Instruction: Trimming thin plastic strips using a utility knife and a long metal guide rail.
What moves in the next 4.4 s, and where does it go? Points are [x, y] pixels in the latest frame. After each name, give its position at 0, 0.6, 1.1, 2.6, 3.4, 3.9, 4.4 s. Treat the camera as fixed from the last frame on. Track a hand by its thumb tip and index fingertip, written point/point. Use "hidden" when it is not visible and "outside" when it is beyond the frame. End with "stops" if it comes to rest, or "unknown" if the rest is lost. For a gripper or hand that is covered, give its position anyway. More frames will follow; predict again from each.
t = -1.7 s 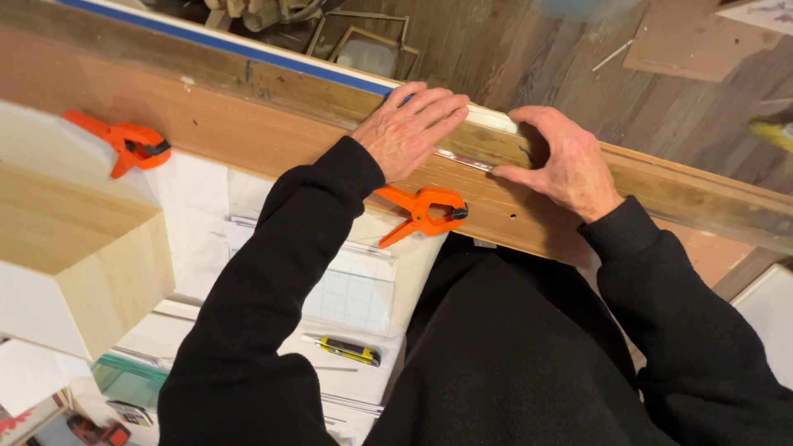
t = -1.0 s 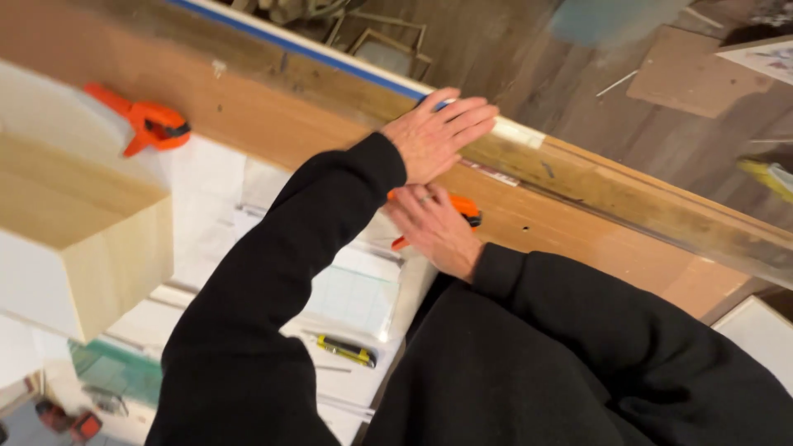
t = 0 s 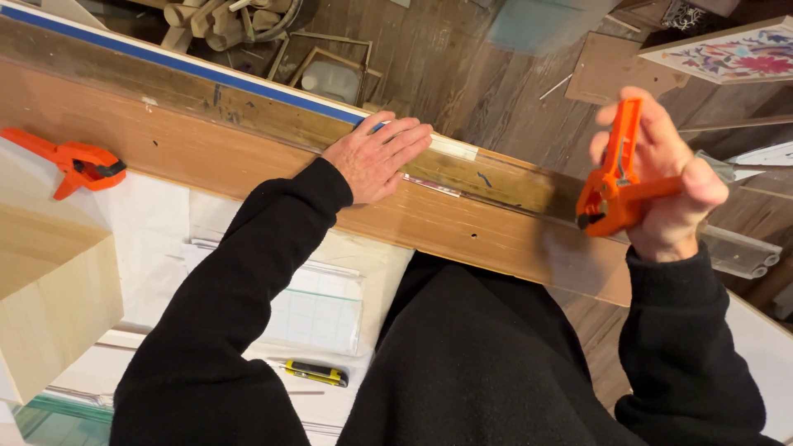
orange spring clamp: [616, 183] [612, 132] [575, 144] hidden hidden hidden hidden
left hand: [399, 173]/[426, 131] [402, 171]/[430, 129] [404, 167]/[429, 125] [476, 171]/[501, 141] [100, 111]/[48, 52] [108, 110]/[61, 56] [106, 111]/[52, 54]
right hand: [709, 171]/[629, 94] [698, 68]/[652, 62] [623, 80]/[589, 87] [199, 116]/[178, 78] [208, 110]/[185, 74] [192, 109]/[168, 66] [150, 113]/[129, 61]

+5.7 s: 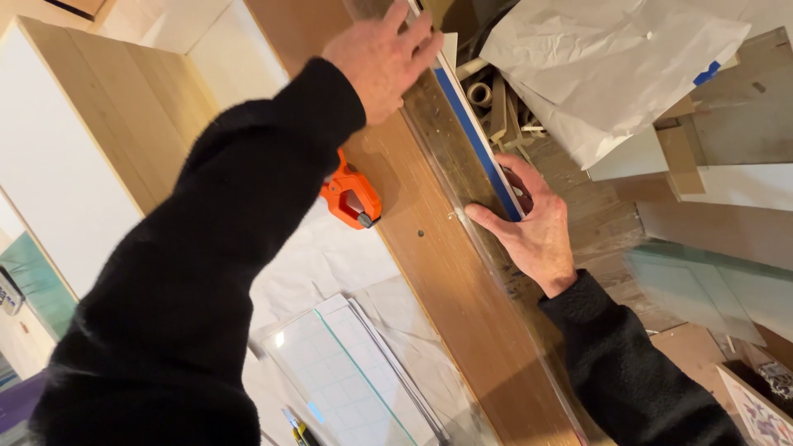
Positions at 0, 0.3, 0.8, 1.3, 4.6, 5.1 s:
orange spring clamp: [348, 195] [348, 195] [348, 195] [389, 293] hidden hidden
left hand: [390, 98]/[426, 27] [407, 112]/[422, 26] [411, 98]/[417, 23] [417, 105]/[427, 16] [450, 33]/outside [450, 108]/[468, 4]
right hand: [467, 207]/[491, 158] [463, 209]/[488, 160] [346, 259]/[346, 194] [389, 316]/[406, 219] unknown

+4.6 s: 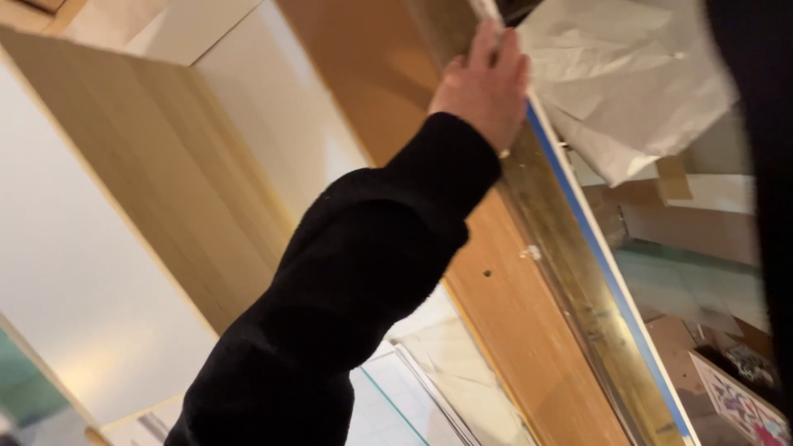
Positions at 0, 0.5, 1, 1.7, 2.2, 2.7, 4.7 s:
yellow and black utility knife: hidden hidden hidden outside [377, 434] outside hidden
thin plastic offcut sliver: hidden [634, 294] [614, 302] [434, 247] [354, 184] stops
left hand: [516, 96]/[518, 57] [508, 170]/[542, 72] [523, 164]/[555, 119] outside outside/[364, 422] [582, 340]/[581, 285] [550, 256]/[538, 208]

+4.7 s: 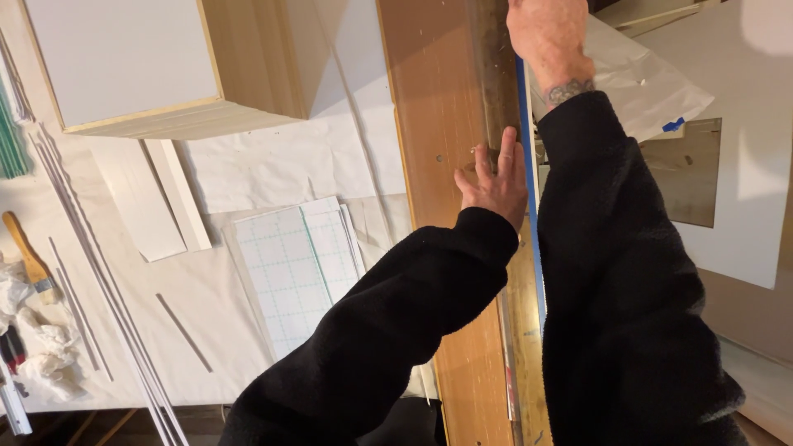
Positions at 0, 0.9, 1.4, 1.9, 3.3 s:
left hand: [512, 192]/[512, 144] [507, 191]/[510, 143] [507, 187]/[508, 142] [508, 182]/[508, 141] [507, 216]/[518, 143]
right hand: outside/[517, 1] outside [510, 5]/[520, 17] [513, 17]/[521, 26] [538, 166]/[546, 124]

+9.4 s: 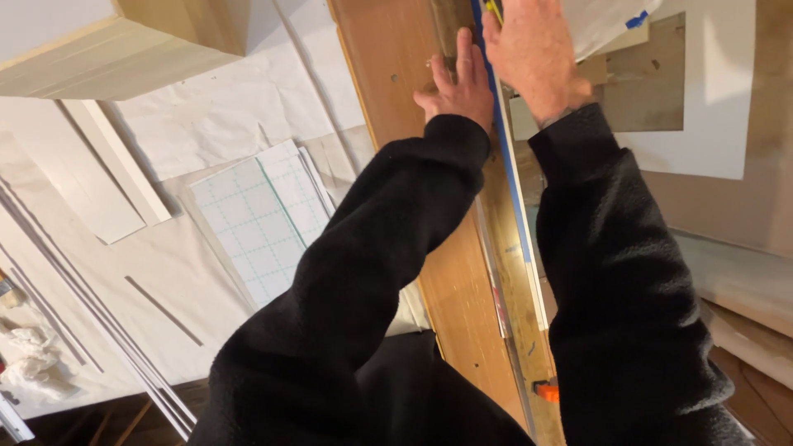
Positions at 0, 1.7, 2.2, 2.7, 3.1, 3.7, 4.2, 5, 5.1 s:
yellow and black utility knife: [493, 10] [576, 366] [581, 433] [610, 323] [614, 336] outside outside [432, 380] [432, 357]
long white plastic strip: [515, 161] [515, 161] [515, 161] [497, 162] [526, 153] [508, 33] [161, 240] [199, 202] [199, 201]
bunch of thin white plastic strips: [87, 310] [87, 310] [87, 310] [87, 310] [87, 310] [87, 310] [87, 310] [124, 276] [131, 265]
right hand: [489, 14]/[501, 0] [577, 402]/[587, 365] outside/[591, 431] [582, 341]/[597, 330] [577, 351]/[587, 344] outside outside [408, 388]/[425, 368] [409, 365]/[433, 348]

